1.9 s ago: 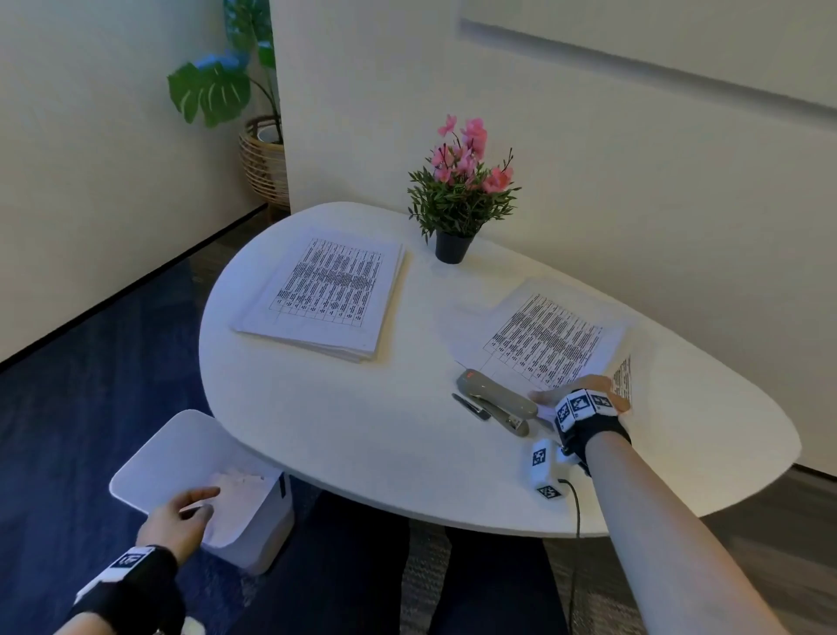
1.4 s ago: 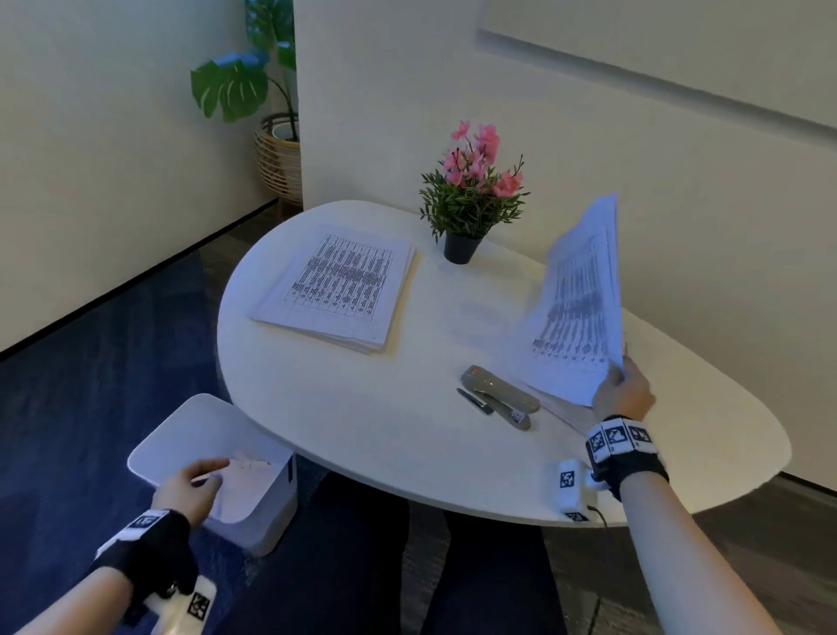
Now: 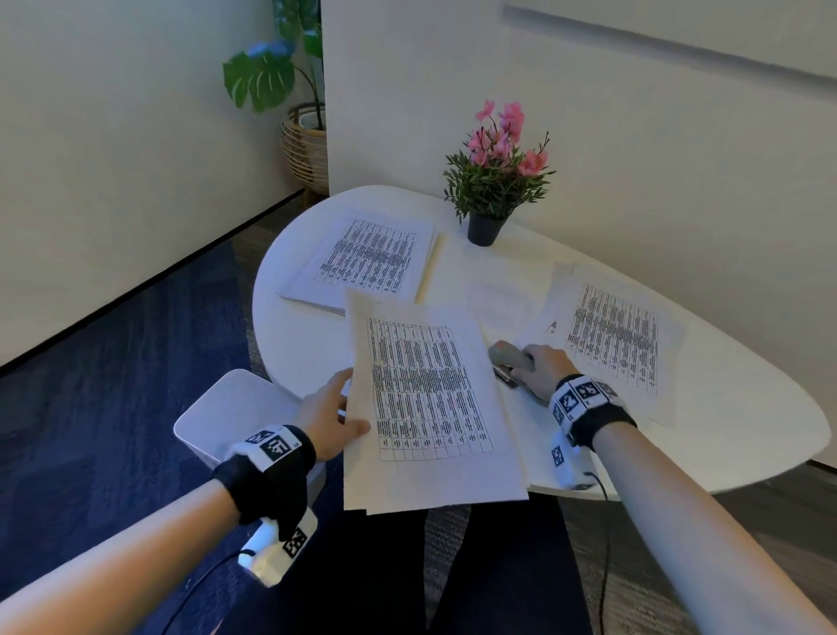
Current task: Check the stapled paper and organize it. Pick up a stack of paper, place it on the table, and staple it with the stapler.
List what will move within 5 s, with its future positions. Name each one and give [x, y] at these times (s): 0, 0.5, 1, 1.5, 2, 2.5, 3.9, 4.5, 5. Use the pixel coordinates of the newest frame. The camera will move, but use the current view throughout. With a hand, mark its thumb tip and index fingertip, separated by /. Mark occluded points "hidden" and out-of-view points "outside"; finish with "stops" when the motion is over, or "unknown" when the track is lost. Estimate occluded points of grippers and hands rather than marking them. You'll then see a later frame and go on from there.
gray stapler: [513, 360] [557, 380] [534, 378] [525, 368] [507, 349] [505, 359] [495, 322] [463, 328] [458, 361]
set of printed sheets: [428, 397] [482, 476] [484, 480] [481, 477] [481, 476] [465, 469] [469, 450] [470, 457] [470, 457]
left hand: [369, 424]/[355, 368] [421, 447]/[417, 375] [518, 444]/[505, 376] [516, 443]/[503, 376] [515, 439]/[503, 382] [485, 425]/[480, 355] [484, 412]/[477, 353] [461, 356]/[458, 347] [398, 360]/[397, 359]
right hand: [515, 369]/[523, 367] [545, 367]/[566, 372] [531, 381]/[548, 377] [530, 372]/[541, 362] [511, 349]/[527, 342] [510, 367]/[525, 354] [491, 324]/[506, 318] [467, 350]/[466, 318] [466, 376]/[458, 347]

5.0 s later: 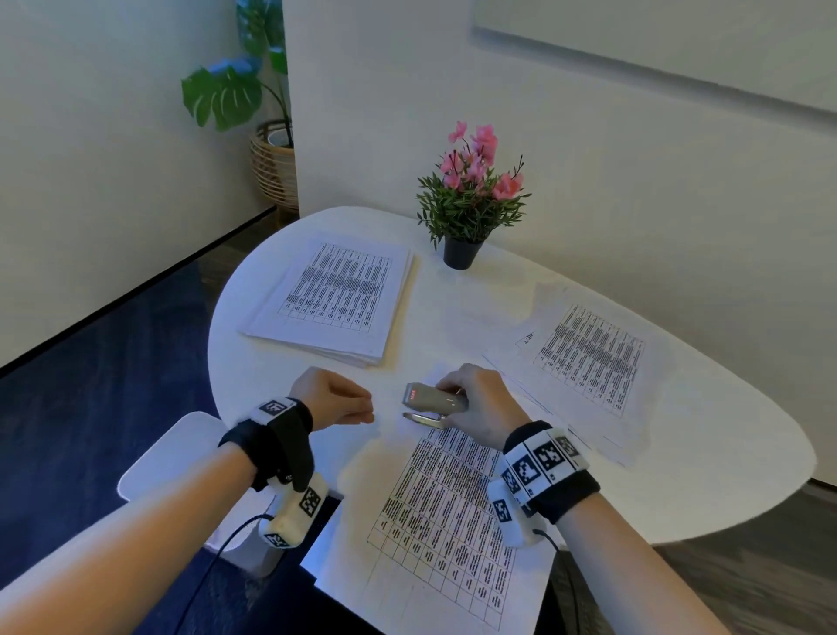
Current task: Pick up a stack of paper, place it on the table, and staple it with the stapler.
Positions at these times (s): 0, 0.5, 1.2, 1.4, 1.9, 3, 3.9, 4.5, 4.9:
gray stapler: [434, 403] [478, 406] [478, 406] [478, 406] [517, 404] [541, 418] [541, 418] [524, 393] [567, 345]
set of printed sheets: [445, 517] [445, 517] [445, 517] [445, 517] [449, 507] [469, 271] [464, 322] [402, 339] [383, 377]
left hand: [370, 404]/[368, 403] [201, 384]/[203, 377] [276, 460]/[276, 464] [339, 483]/[322, 500] [370, 498]/[354, 485] [388, 311]/[333, 259] [384, 262]/[380, 240] [350, 265]/[348, 255] [370, 304]/[365, 299]
right hand: [443, 420]/[435, 388] [547, 391]/[533, 406] [545, 458]/[555, 450] [525, 408]/[524, 406] [537, 402]/[538, 399] [521, 307]/[532, 283] [508, 303]/[523, 287] [522, 411]/[539, 398] [553, 339]/[579, 340]

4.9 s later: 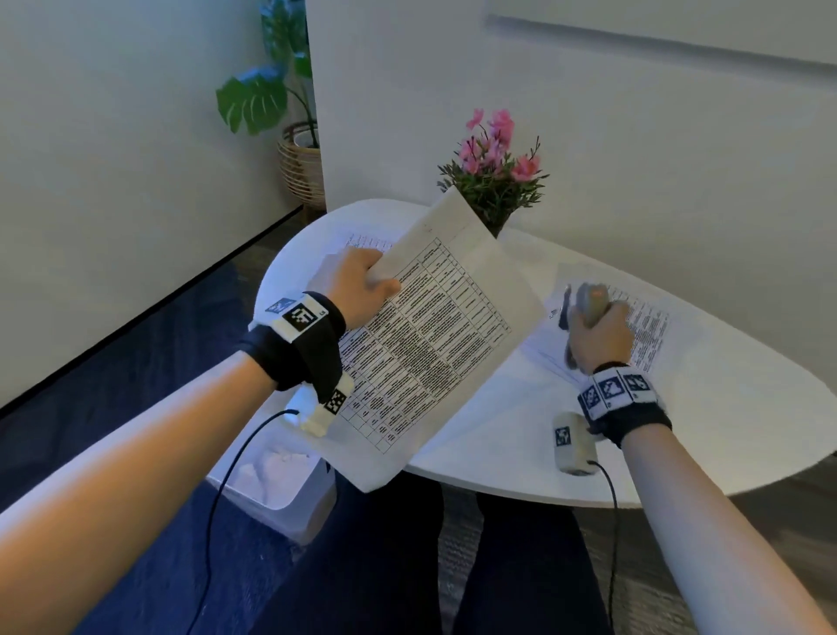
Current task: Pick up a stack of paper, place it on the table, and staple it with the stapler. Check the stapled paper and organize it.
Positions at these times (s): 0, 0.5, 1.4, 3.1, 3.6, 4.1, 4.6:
gray stapler: [585, 312] [608, 202] [545, 245] [521, 361] stops
set of printed sheets: [412, 340] [440, 351] [410, 356] [362, 269] stops
set of printed sheets: [634, 330] [634, 330] [634, 330] [634, 330] [634, 330] [634, 330] [622, 288]
left hand: [398, 277]/[393, 274] [445, 285]/[439, 283] [393, 288]/[387, 283] [292, 364]/[287, 349] [292, 372]/[270, 355] [296, 375]/[278, 360] [297, 375]/[277, 361]
right hand: [571, 308]/[597, 308] [606, 154]/[597, 174] [531, 220]/[539, 237] [411, 293]/[422, 291] [487, 281]/[496, 276] [596, 370]/[655, 399] [660, 389]/[664, 398]

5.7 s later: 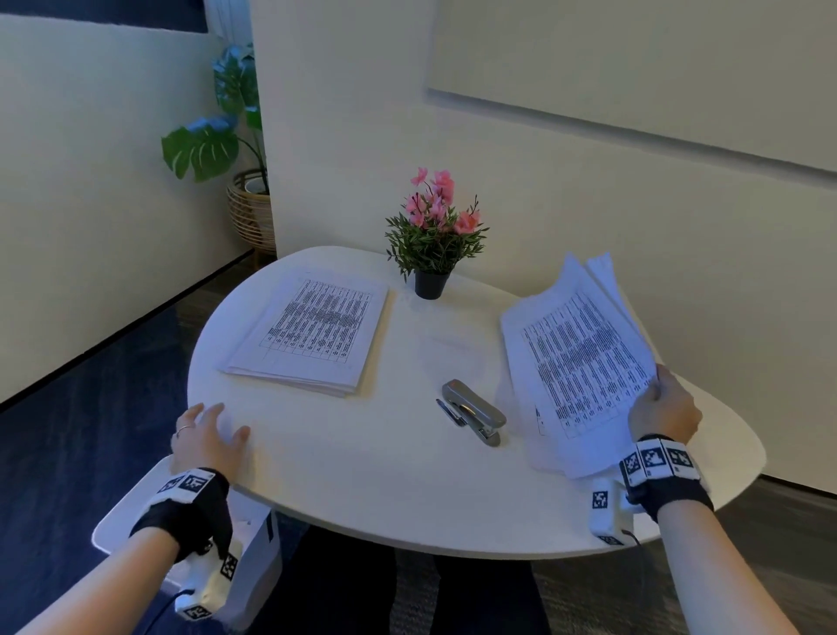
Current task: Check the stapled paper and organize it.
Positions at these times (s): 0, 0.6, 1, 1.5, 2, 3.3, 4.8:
gray stapler: [472, 410] [472, 410] [472, 410] [472, 410] hidden [449, 424] [443, 415]
set of printed sheets: [579, 364] [539, 348] [543, 352] [539, 280] [429, 342] [425, 546] [423, 540]
left hand: [242, 426]/[220, 408] [464, 354]/[425, 317] [467, 335]/[444, 316] [497, 235]/[493, 223] [384, 268]/[367, 250] [418, 494]/[412, 430] [421, 490]/[435, 436]
right hand: [660, 387]/[649, 369] [645, 363]/[642, 353] [644, 366]/[641, 354] [576, 340]/[636, 311] [505, 309]/[499, 319] [453, 432]/[470, 423] [447, 407]/[458, 405]

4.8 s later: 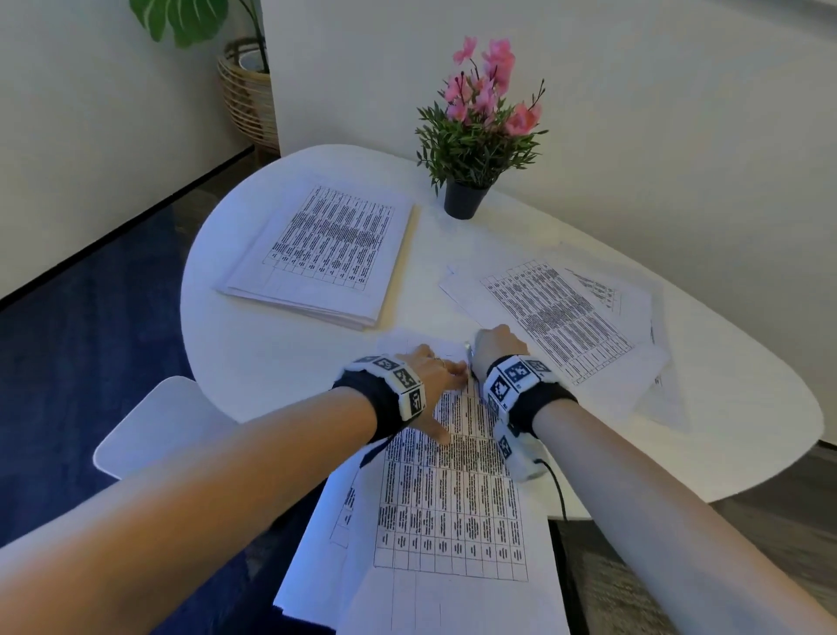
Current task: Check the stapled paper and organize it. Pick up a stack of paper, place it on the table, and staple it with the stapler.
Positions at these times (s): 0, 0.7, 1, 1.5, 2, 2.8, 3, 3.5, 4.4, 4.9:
gray stapler: [473, 356] [466, 355] [461, 359] [456, 356] [454, 343] [441, 325] [442, 348] [421, 342] [443, 354] [430, 392]
left hand: [449, 443]/[465, 381] [450, 434]/[442, 371] [445, 455]/[441, 366] [443, 454]/[440, 370] [442, 450]/[437, 371] [439, 442]/[437, 360] [423, 426]/[403, 362] [419, 437]/[399, 363] [433, 359]/[391, 307] [408, 406]/[406, 408]
right hand: [480, 350]/[492, 347] [465, 358]/[479, 343] [470, 363]/[481, 347] [466, 357]/[478, 348] [454, 347]/[477, 333] [441, 323]/[460, 310] [440, 347]/[453, 336] [422, 341]/[441, 329] [440, 335]/[442, 333] [433, 410]/[421, 367]

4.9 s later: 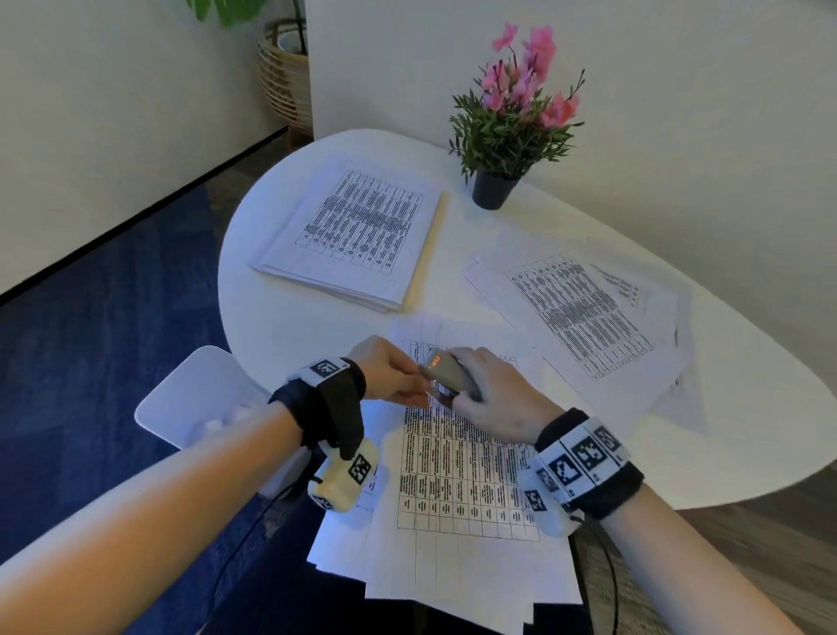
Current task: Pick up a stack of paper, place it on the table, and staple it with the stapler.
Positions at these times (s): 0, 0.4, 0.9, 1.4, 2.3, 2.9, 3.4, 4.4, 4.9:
gray stapler: [450, 374] [516, 347] [541, 360] [541, 360] [541, 360] [541, 360] [541, 360] [581, 360] hidden
set of printed sheets: [464, 469] [464, 469] [464, 469] [464, 469] [464, 469] [464, 469] [464, 469] [488, 462] [541, 243]
left hand: [428, 388]/[425, 389] [263, 317]/[267, 323] [206, 404]/[212, 398] [207, 440]/[213, 433] [193, 486]/[199, 478] [196, 473]/[199, 463] [198, 465]/[203, 456] [420, 438]/[402, 402] [396, 286]/[393, 257]
right hand: [451, 393]/[442, 351] [518, 352]/[528, 348] [444, 324]/[448, 335] [439, 321]/[439, 319] [443, 307]/[442, 317] [430, 317]/[431, 317] [223, 346]/[234, 361] [587, 365]/[605, 358] [544, 282]/[555, 261]

